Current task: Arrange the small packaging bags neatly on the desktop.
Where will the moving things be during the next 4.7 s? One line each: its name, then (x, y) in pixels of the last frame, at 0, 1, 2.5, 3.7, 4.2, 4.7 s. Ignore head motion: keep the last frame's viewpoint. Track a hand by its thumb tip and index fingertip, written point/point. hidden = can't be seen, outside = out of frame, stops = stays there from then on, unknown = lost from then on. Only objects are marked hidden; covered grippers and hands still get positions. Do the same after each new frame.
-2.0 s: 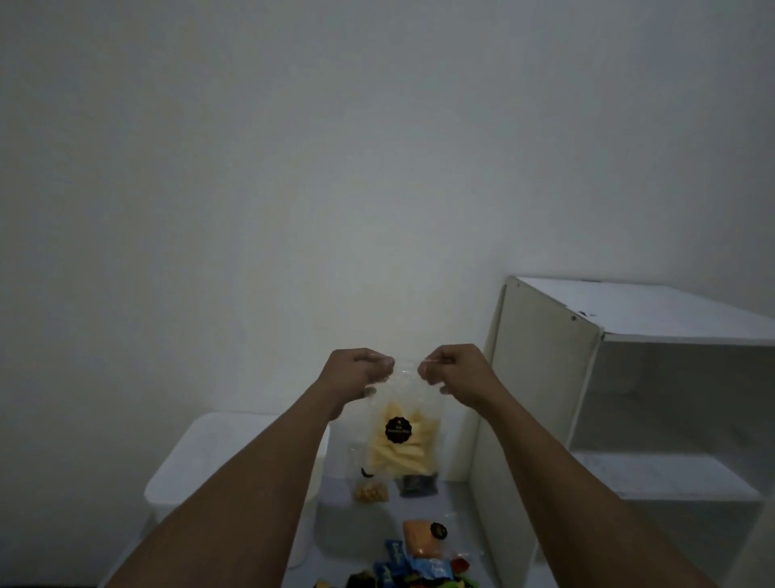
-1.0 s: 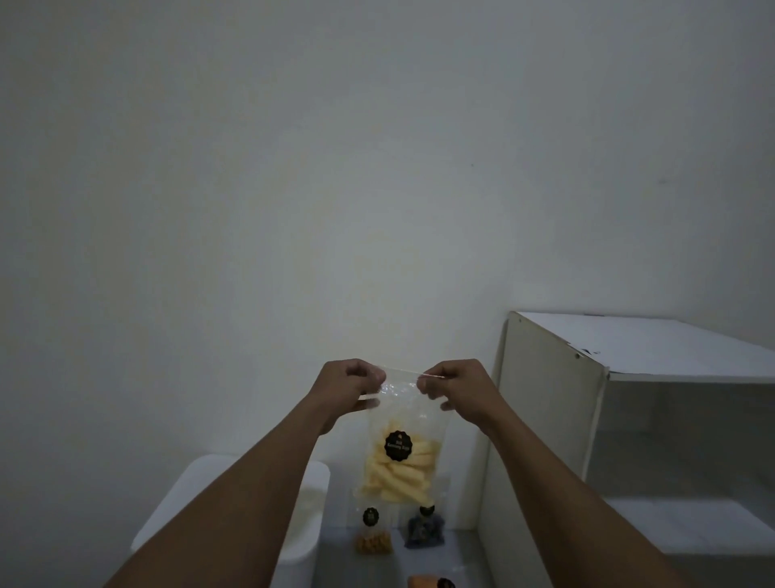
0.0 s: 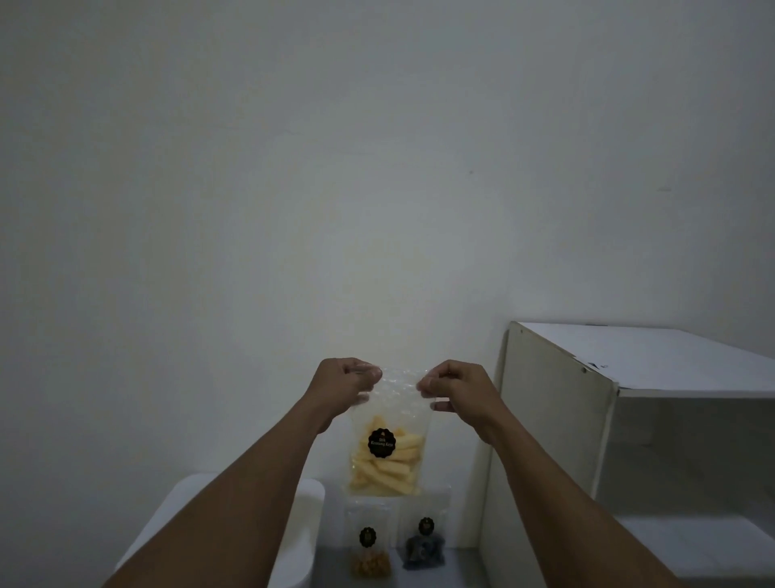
clear zip bag of yellow snack sticks: (387, 439) (387, 441) (388, 439) (389, 451) (379, 470) (383, 488)
left hand: (381, 372)/(379, 375) (388, 377)/(388, 381) (382, 365)/(383, 374) (383, 373)/(348, 380) (379, 410)/(382, 412) (374, 433)/(380, 435)
right hand: (426, 383)/(427, 387) (412, 381)/(412, 387) (419, 381)/(419, 387) (418, 399)/(413, 404) (395, 419)/(403, 428) (397, 439)/(395, 453)

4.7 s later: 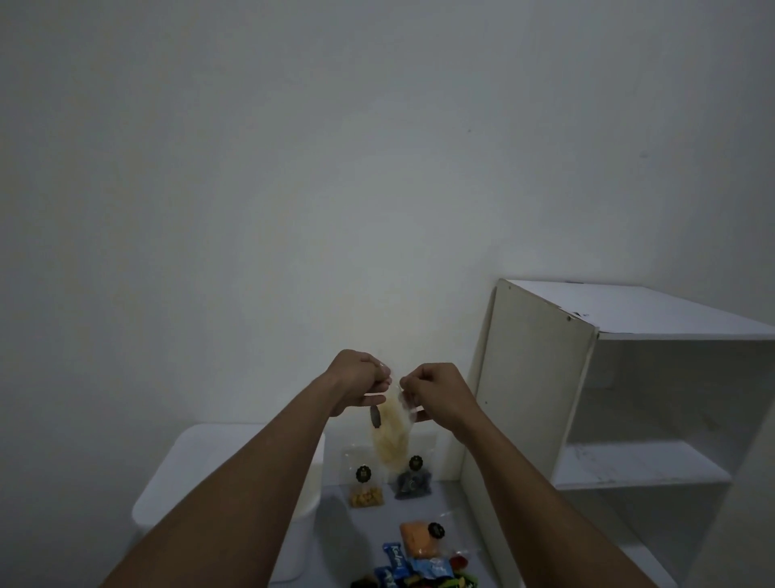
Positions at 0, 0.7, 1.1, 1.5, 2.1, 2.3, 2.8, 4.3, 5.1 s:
clear zip bag of yellow snack sticks: (390, 424) (388, 470) (374, 490) (362, 498) (352, 484) (362, 492) stops
clear zip bag of orange snacks: (429, 535) (429, 535) (429, 535) (429, 535) (429, 535) (429, 535) (433, 526) (385, 373) (373, 366)
left hand: (383, 376)/(389, 377) (356, 453)/(359, 437) (352, 475)/(354, 476) (342, 483)/(350, 482) (387, 489)/(384, 483) (419, 516)/(412, 503) (424, 539)/(412, 512) (376, 327)/(375, 330) (368, 318)/(370, 321)
right hand: (405, 380)/(403, 392) (422, 450)/(418, 449) (395, 466)/(394, 470) (388, 480)/(389, 472) (417, 494)/(418, 483) (436, 520)/(444, 505) (459, 532)/(463, 506) (405, 324)/(404, 330) (407, 326)/(407, 326)

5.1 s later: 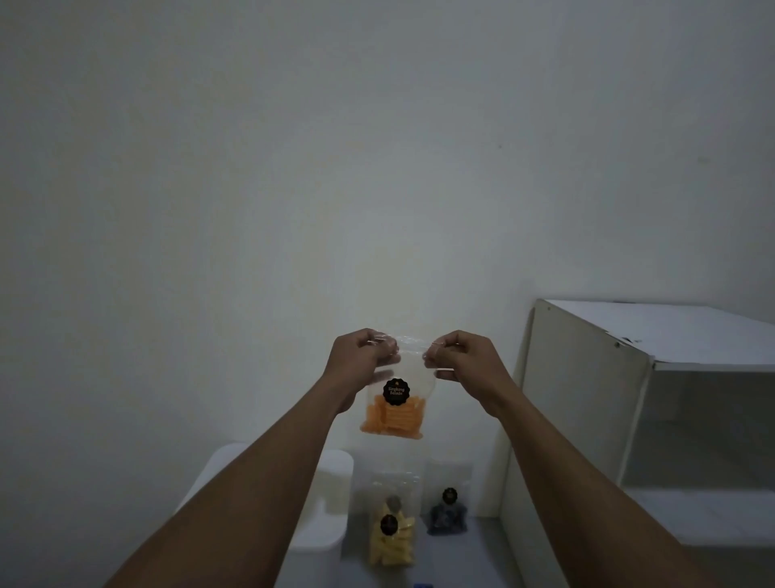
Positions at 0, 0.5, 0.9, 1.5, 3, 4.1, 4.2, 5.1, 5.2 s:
clear zip bag of orange snacks: (396, 394) (407, 409) (415, 420) (421, 418) (421, 422) (433, 416) (427, 420) (421, 435) (417, 438)
left hand: (393, 342)/(394, 345) (401, 359)/(401, 361) (415, 367)/(415, 368) (405, 362)/(402, 366) (419, 360)/(419, 368) (418, 364)/(418, 376) (419, 358)/(418, 373) (411, 388)/(419, 390) (412, 389)/(418, 392)
right hand: (433, 351)/(433, 351) (442, 364)/(440, 367) (435, 367)/(433, 373) (433, 370)/(431, 374) (448, 374)/(446, 377) (444, 380)/(439, 384) (440, 379)/(437, 383) (432, 396)/(425, 404) (433, 399)/(426, 407)

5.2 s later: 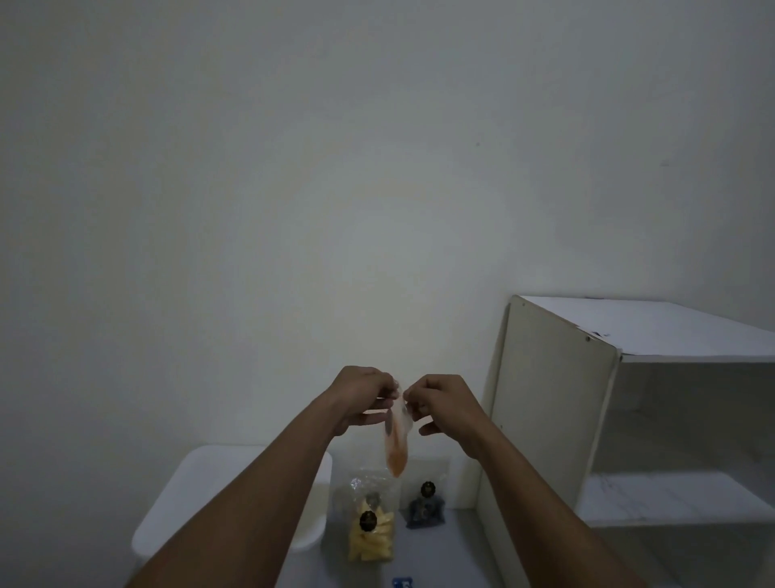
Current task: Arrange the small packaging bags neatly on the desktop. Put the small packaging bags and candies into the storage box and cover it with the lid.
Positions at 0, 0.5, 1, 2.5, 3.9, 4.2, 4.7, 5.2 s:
clear zip bag of orange snacks: (397, 434) (414, 470) (439, 508) (426, 518) stops
white storage box lid: (216, 492) (216, 492) (216, 492) (216, 492) (216, 492) (216, 492) (232, 483) (225, 479)
left hand: (392, 385)/(398, 389) (410, 412)/(404, 417) (422, 488)/(431, 494) (305, 450)/(281, 439) (193, 499)/(174, 488) (192, 497)/(172, 486) (192, 492)/(172, 477) (186, 485)/(173, 459)
right hand: (413, 395)/(406, 403) (436, 464)/(423, 460) (463, 492)/(459, 492) (360, 439)/(380, 438) (274, 493)/(325, 491) (272, 490)/(322, 491) (276, 487)/(315, 485) (285, 479)/(315, 469)

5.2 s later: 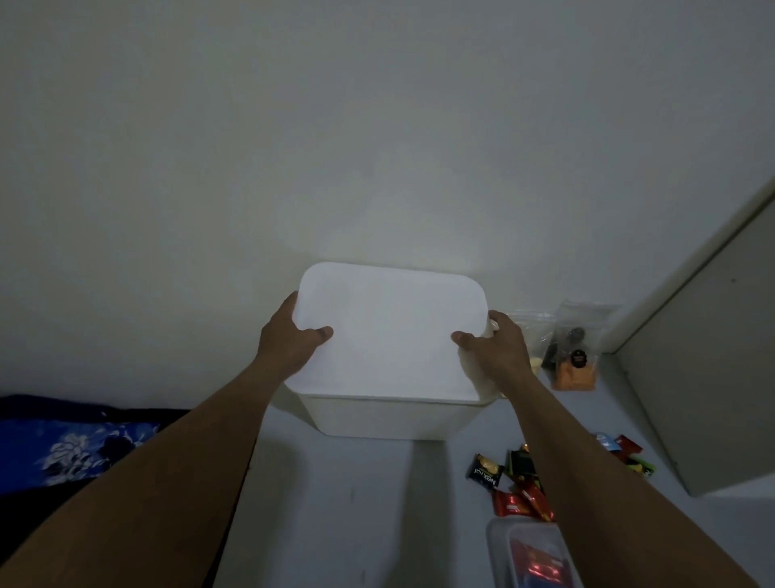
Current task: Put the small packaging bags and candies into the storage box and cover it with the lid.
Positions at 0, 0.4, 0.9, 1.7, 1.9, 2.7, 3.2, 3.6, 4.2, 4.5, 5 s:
white storage box lid: (390, 332) (386, 336) (392, 497) outside stops
left hand: (330, 329)/(302, 295) (320, 332)/(296, 294) (298, 495)/(273, 432) outside/(254, 537) (287, 582)/(250, 541) (290, 565)/(251, 520) (421, 530)/(396, 471) (539, 559)/(508, 486) (607, 461)/(560, 416) (603, 416)/(568, 384) (539, 354)/(519, 336)
right hand: (451, 331)/(478, 318) (468, 340)/(478, 323) (496, 473)/(510, 431) outside/(465, 562) (436, 583)/(464, 547) (437, 573)/(456, 539) (527, 572)/(531, 562) (622, 583)/(626, 574) (680, 462)/(683, 437) (658, 416)/(651, 403) (605, 353)/(614, 337)

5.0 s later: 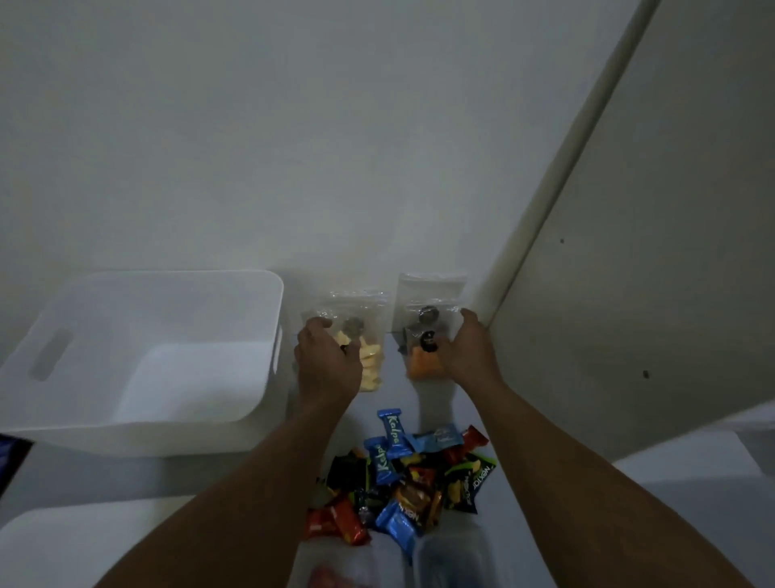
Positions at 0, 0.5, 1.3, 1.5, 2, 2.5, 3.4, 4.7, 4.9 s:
clear zip bag of yellow snack sticks: (360, 352) (363, 352) (370, 360) (369, 356) (362, 316) (134, 281) (124, 328) (247, 355) (243, 355)
clear zip bag of orange snacks: (427, 347) (429, 345) (436, 346) (439, 345) (454, 311) (295, 276) (215, 346) hidden hidden
left hand: (355, 343)/(332, 324) (354, 324)/(309, 300) (364, 320)/(383, 296) (359, 318)/(384, 298) (325, 240)/(360, 208) (69, 174)/(116, 153) (91, 265)/(109, 252) (226, 306)/(234, 294) (225, 302)/(225, 279)
right hand: (439, 336)/(457, 315) (451, 334)/(464, 312) (456, 323)/(450, 323) (454, 322)/(440, 304) (480, 258)/(448, 227) (333, 207)/(283, 168) (236, 311)/(226, 303) (257, 339)/(278, 298) (251, 341)/(277, 301)

